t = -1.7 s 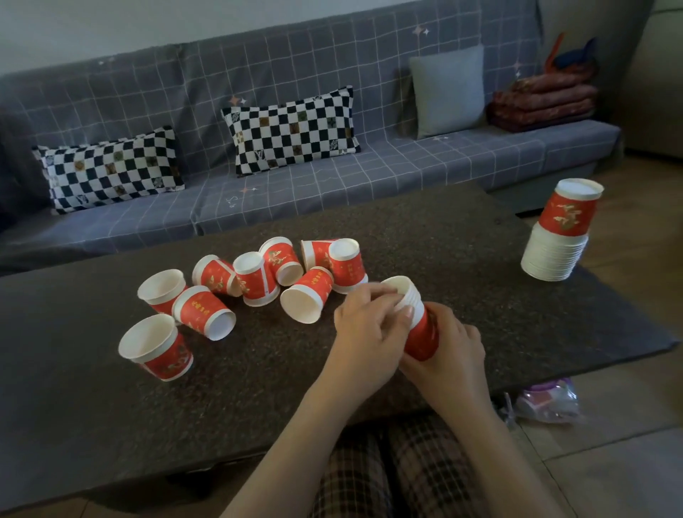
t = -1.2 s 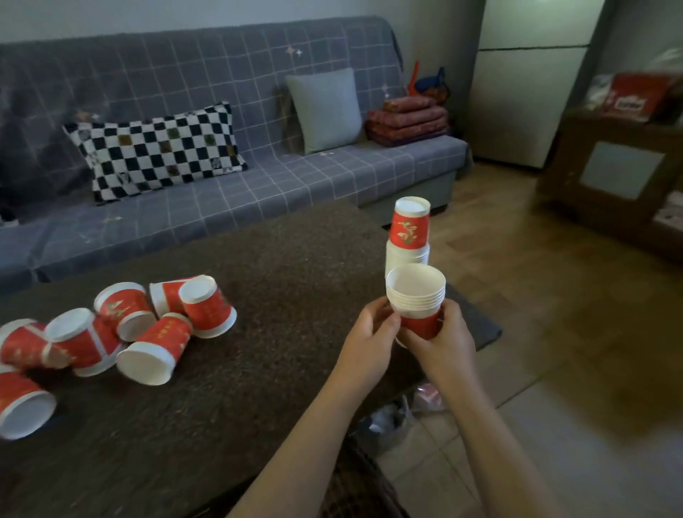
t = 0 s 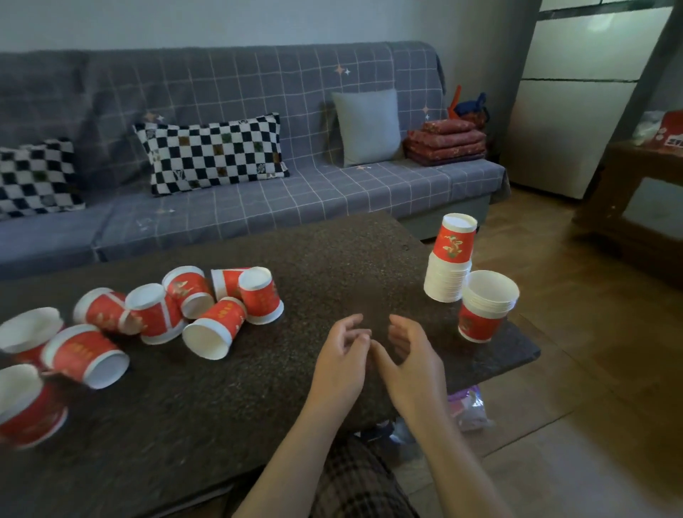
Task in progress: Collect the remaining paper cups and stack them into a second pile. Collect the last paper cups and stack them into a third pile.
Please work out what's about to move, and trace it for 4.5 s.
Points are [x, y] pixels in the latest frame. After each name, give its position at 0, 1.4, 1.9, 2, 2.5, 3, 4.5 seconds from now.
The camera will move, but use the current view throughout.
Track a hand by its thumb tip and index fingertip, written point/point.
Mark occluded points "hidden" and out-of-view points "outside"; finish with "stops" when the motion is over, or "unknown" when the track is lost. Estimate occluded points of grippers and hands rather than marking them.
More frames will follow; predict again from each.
red and white paper cup: [260, 295] [226, 307] [245, 299] [251, 300] [275, 328] [266, 331] [239, 307]
red and white paper cup: [215, 328] [179, 323] hidden hidden hidden hidden hidden
red and white paper cup: [155, 313] [155, 313] [156, 301] [160, 301] [191, 331] [225, 333] hidden
left hand: [365, 329]/[366, 310] [163, 324]/[169, 318] [167, 287]/[126, 274] [173, 289]/[131, 270] [206, 335]/[186, 299] [201, 320]/[210, 316] [175, 274]/[185, 266]
right hand: [371, 344]/[390, 310] [237, 284]/[248, 279] [249, 286]/[269, 278] [255, 289]/[276, 280] [277, 315]/[303, 299] [267, 321]/[296, 306] [238, 305]/[271, 291]

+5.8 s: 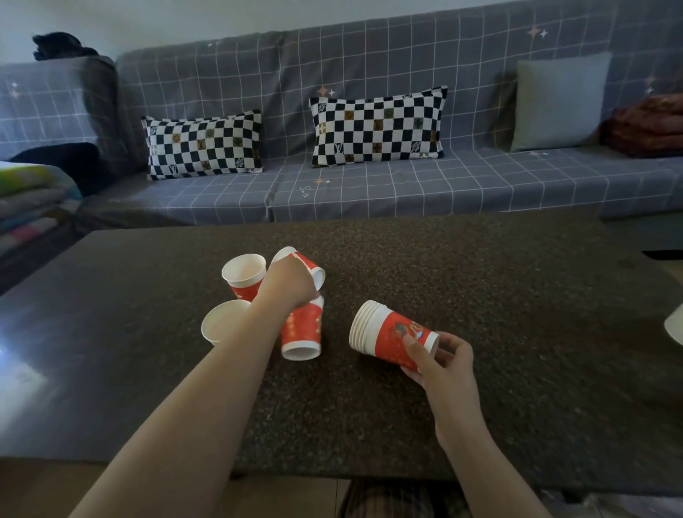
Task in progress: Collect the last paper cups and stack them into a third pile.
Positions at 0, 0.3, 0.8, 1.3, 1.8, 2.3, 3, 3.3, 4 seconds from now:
red and white paper cup: [401, 339] [401, 345] [358, 356] [342, 353] [361, 330] [372, 317] [424, 331] [516, 367] outside
red and white paper cup: [302, 326] [341, 314] hidden hidden hidden hidden hidden hidden hidden
red and white paper cup: [225, 324] [225, 324] [231, 325] [289, 341] hidden hidden hidden hidden hidden
red and white paper cup: [301, 266] [301, 266] [301, 266] [301, 266] [301, 266] [297, 269] [347, 280] [413, 291] hidden
left hand: [313, 288]/[305, 280] [336, 288]/[337, 291] [250, 330]/[232, 321] [287, 316]/[297, 344] [251, 266]/[250, 271] [290, 263]/[301, 275] [320, 256]/[329, 248] [394, 255]/[403, 244] outside
right hand: [409, 335]/[440, 326] [409, 341]/[438, 334] [360, 357]/[395, 342] [344, 356]/[377, 334] [358, 330]/[391, 315] [369, 319]/[400, 307] [425, 329]/[459, 320] [530, 368]/[559, 360] outside

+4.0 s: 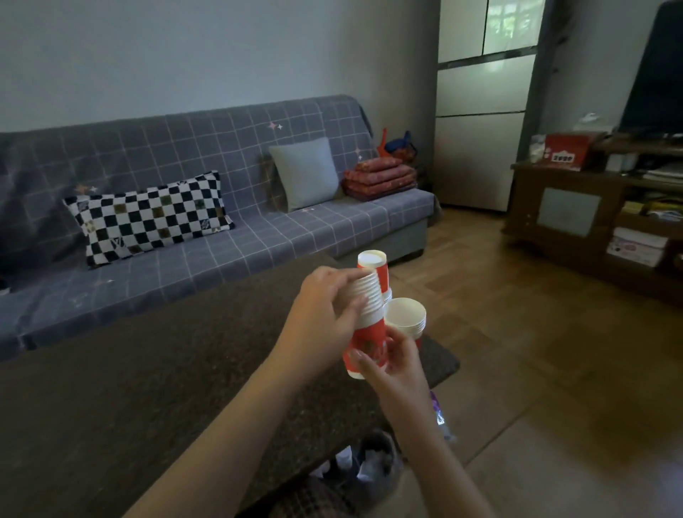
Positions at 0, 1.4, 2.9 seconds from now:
short stack of red paper cups: [406, 321] [408, 300] [400, 302]
left hand: [363, 293]/[369, 265] [363, 302]/[353, 293] [387, 320]/[392, 321]
right hand: [350, 353]/[373, 324] [396, 307]/[432, 262] [385, 324]/[411, 297]

